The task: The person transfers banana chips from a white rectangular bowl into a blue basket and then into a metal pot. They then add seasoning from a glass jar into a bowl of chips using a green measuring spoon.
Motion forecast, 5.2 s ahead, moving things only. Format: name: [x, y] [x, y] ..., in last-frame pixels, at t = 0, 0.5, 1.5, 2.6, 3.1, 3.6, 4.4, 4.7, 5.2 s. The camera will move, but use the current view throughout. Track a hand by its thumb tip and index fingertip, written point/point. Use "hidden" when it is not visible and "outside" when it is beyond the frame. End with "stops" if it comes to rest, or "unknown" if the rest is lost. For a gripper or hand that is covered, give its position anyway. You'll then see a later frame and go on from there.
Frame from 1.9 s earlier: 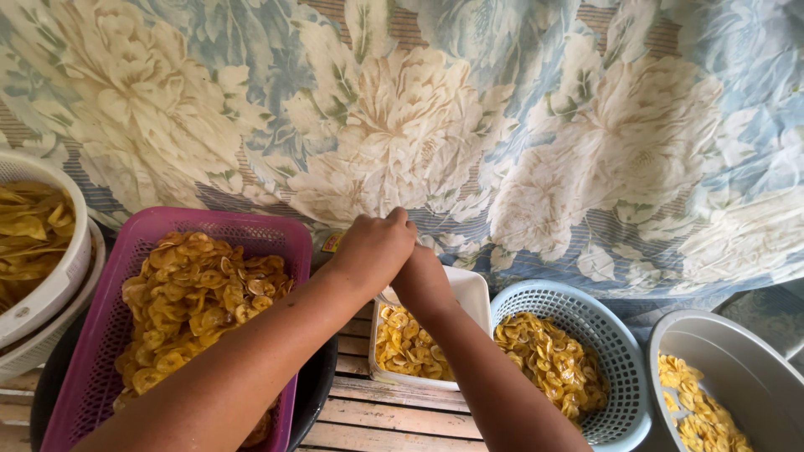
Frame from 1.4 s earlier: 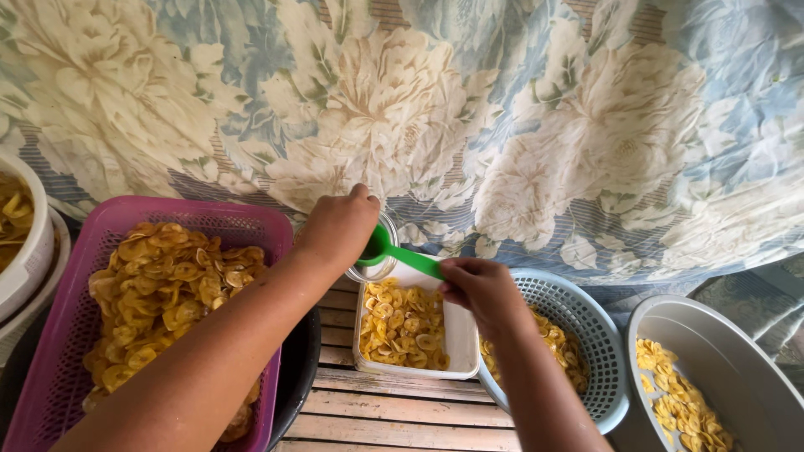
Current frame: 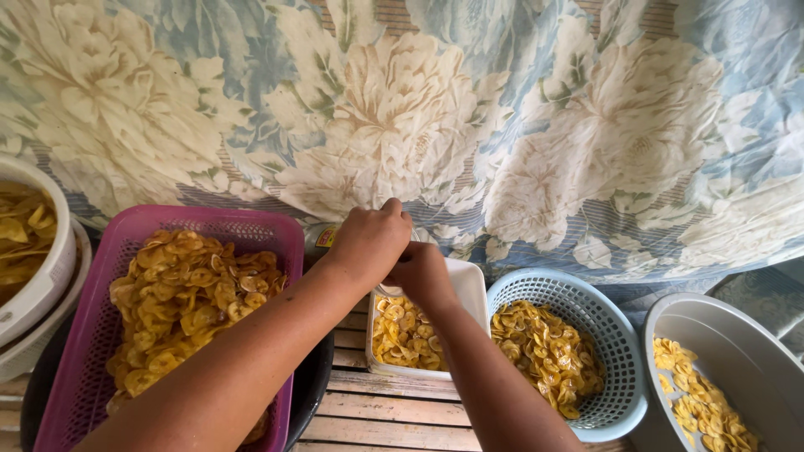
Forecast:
clear seasoning jar: [388, 279] [381, 254] [389, 271] [360, 246] [358, 268] stops
green measuring spoon: [441, 262] [465, 263] hidden [452, 284] [370, 241] [367, 267] stops
white rectangular bowl: [425, 325] [425, 325] [425, 325] [425, 325] [425, 325] [426, 320] [433, 313] [442, 325] [459, 314]
left hand: [389, 236]/[392, 229] [364, 222]/[367, 219] [387, 236]/[392, 230] [330, 217]/[329, 216] [321, 223]/[323, 219] [356, 238]/[346, 229] [373, 327]/[365, 308] [388, 338]/[380, 318] [400, 331]/[395, 307]
right hand: [383, 266]/[385, 266] [515, 283]/[509, 280] [385, 255]/[384, 246] [482, 316]/[482, 311] [394, 237]/[399, 222] [473, 351]/[491, 321] [493, 349]/[504, 308] [500, 352]/[503, 310] [518, 350]/[529, 306]

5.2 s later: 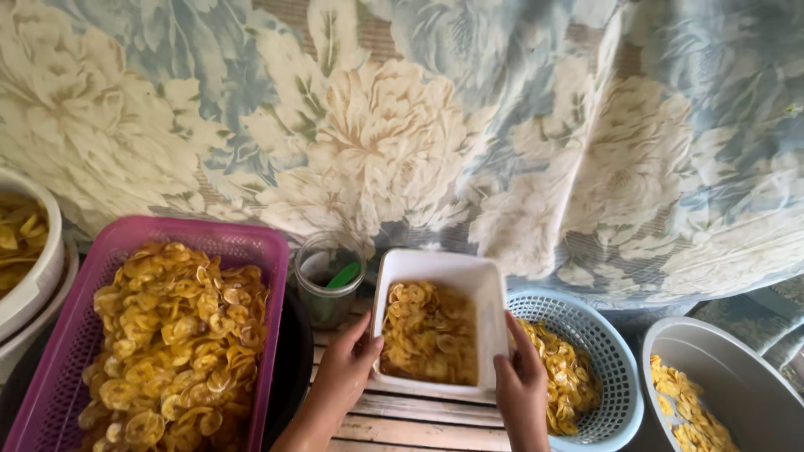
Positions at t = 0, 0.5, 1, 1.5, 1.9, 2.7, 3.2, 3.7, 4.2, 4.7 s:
white rectangular bowl: [440, 321] [439, 330] [438, 321] [437, 317] [432, 325] [439, 327] [446, 309] [443, 338] [450, 327] [449, 323]
left hand: [383, 339]/[379, 315] [376, 335]/[374, 320] [374, 328]/[369, 309] [373, 327]/[370, 309] [374, 344]/[372, 324] [377, 341]/[371, 321] [377, 316]/[373, 295] [373, 339]/[369, 318] [384, 333]/[376, 308] [380, 330]/[378, 307]
right hand: [498, 358]/[509, 313] [497, 366]/[507, 324] [491, 356]/[503, 319] [491, 353]/[501, 316] [491, 368]/[497, 332] [497, 362]/[509, 328] [497, 342]/[510, 310] [495, 362]/[507, 330] [501, 356]/[512, 322] [506, 368]/[517, 329]

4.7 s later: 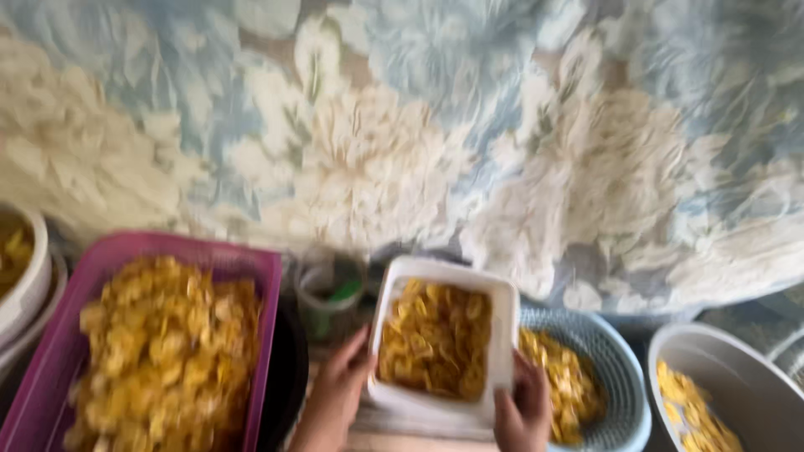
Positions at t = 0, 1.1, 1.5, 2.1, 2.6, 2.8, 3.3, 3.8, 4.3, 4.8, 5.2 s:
left hand: [377, 350]/[375, 327] [371, 365]/[370, 342] [372, 372]/[369, 348] [372, 360]/[367, 335] [369, 349]/[366, 324] [372, 348]/[369, 330] [374, 363]/[372, 338] [374, 364]/[368, 341] [376, 348]/[372, 323] [375, 354]/[371, 327] [374, 359]/[374, 338]

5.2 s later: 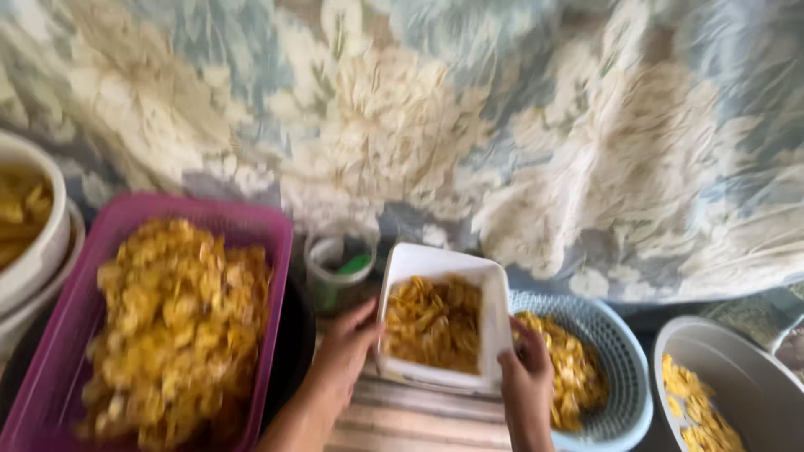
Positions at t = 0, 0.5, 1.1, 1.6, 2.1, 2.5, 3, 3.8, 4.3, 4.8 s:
white rectangular bowl: [443, 316] [441, 318] [445, 298] [446, 296] [442, 300] [448, 310] [447, 306] [452, 298] [445, 297] [441, 301]
left hand: [380, 327]/[381, 309] [378, 323]/[375, 306] [380, 311]/[381, 295] [380, 306]/[383, 292] [379, 309]/[381, 295] [381, 301]/[383, 286] [376, 297]/[375, 280] [386, 302]/[388, 289] [382, 302]/[384, 291] [380, 313]/[381, 299]
right hand: [503, 360]/[511, 325] [502, 359]/[508, 322] [500, 354]/[515, 318] [503, 355]/[516, 317] [499, 354]/[512, 314] [505, 346]/[517, 310] [499, 344]/[514, 308] [503, 352]/[518, 316] stops

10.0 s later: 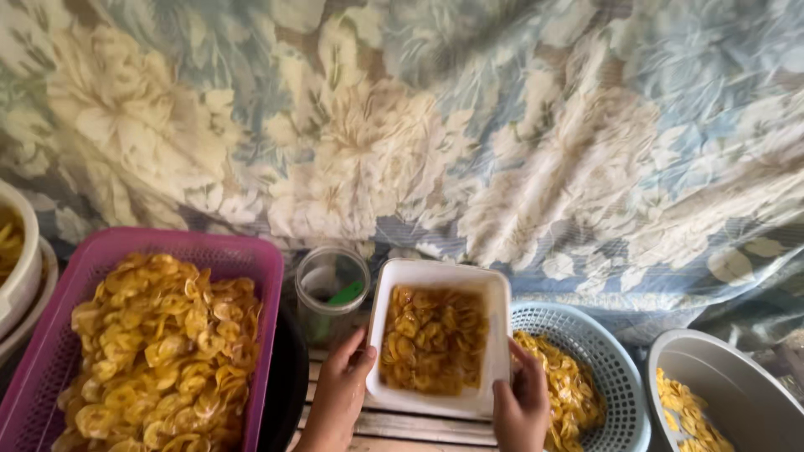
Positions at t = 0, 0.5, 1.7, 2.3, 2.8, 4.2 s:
right hand: [497, 374]/[507, 337] [497, 375]/[507, 338] [488, 391]/[494, 354] [492, 371]/[503, 337] [492, 377]/[505, 344] [482, 382]/[488, 344]

